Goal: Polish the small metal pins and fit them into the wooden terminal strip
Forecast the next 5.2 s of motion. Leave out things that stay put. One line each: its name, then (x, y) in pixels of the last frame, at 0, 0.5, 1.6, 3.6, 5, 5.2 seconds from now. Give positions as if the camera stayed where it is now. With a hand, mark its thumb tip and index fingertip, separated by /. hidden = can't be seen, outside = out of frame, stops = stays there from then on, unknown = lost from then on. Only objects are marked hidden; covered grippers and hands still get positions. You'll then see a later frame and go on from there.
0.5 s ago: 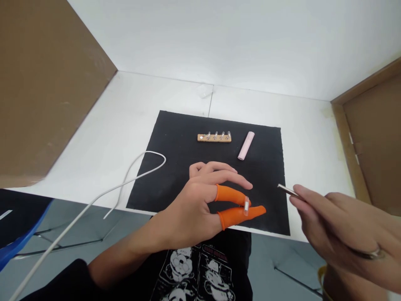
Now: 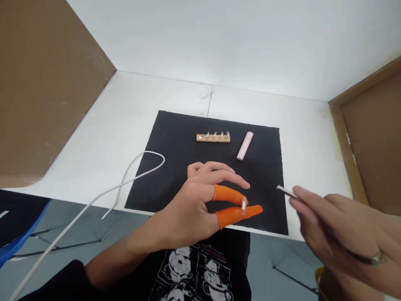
slim metal polishing file: (290, 194) (270, 209) (287, 209) (256, 239) (289, 205) (292, 202)
right hand: (294, 196)/(288, 193) (278, 210)/(273, 203) (288, 217)/(278, 210) (265, 227)/(262, 223) unknown

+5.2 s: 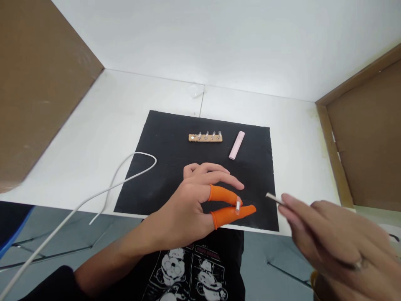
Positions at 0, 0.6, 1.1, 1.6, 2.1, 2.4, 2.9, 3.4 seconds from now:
slim metal polishing file: (278, 201) (289, 193) (259, 202) (250, 175) (251, 174) (248, 172) (238, 164) (213, 159)
small metal pin: (238, 206) (237, 204) (232, 198) (192, 144) (196, 138) stops
left hand: (242, 211)/(238, 211) (241, 207)/(236, 209) (236, 201)/(232, 201) (196, 146)/(193, 146) (194, 140)/(195, 139) (193, 140)/(194, 139) (194, 142)/(195, 135) (194, 142)/(196, 133)
right hand: (284, 209)/(277, 202) (287, 201)/(284, 197) (263, 203)/(260, 198) (255, 177)/(255, 172) (255, 175)/(253, 170) (253, 174)/(250, 167) (242, 166)/(239, 162) (215, 154)/(212, 159)

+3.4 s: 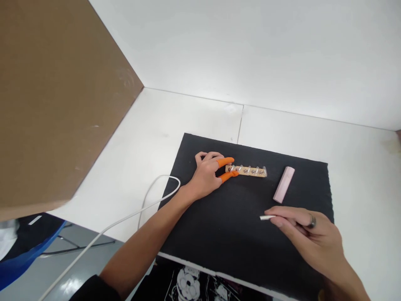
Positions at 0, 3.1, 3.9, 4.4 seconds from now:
slim metal polishing file: (269, 217) hidden (263, 225) (218, 235)
left hand: (231, 173)/(234, 162) (235, 172)/(232, 158) (240, 174)/(237, 166) (236, 171)/(238, 169)

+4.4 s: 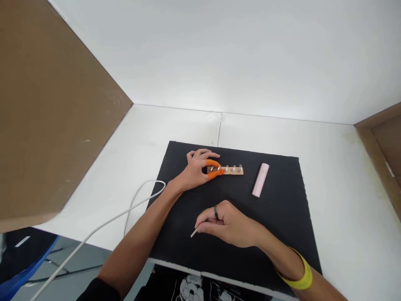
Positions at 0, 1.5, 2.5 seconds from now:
slim metal polishing file: (196, 231) (194, 232) (219, 277)
small metal pin: (219, 168) (220, 171) (206, 203)
left hand: (217, 172)/(219, 170) (216, 170)/(218, 175) (208, 201)/(209, 202)
right hand: (194, 228)/(195, 235) (190, 230)/(191, 228) (212, 276)/(219, 284)

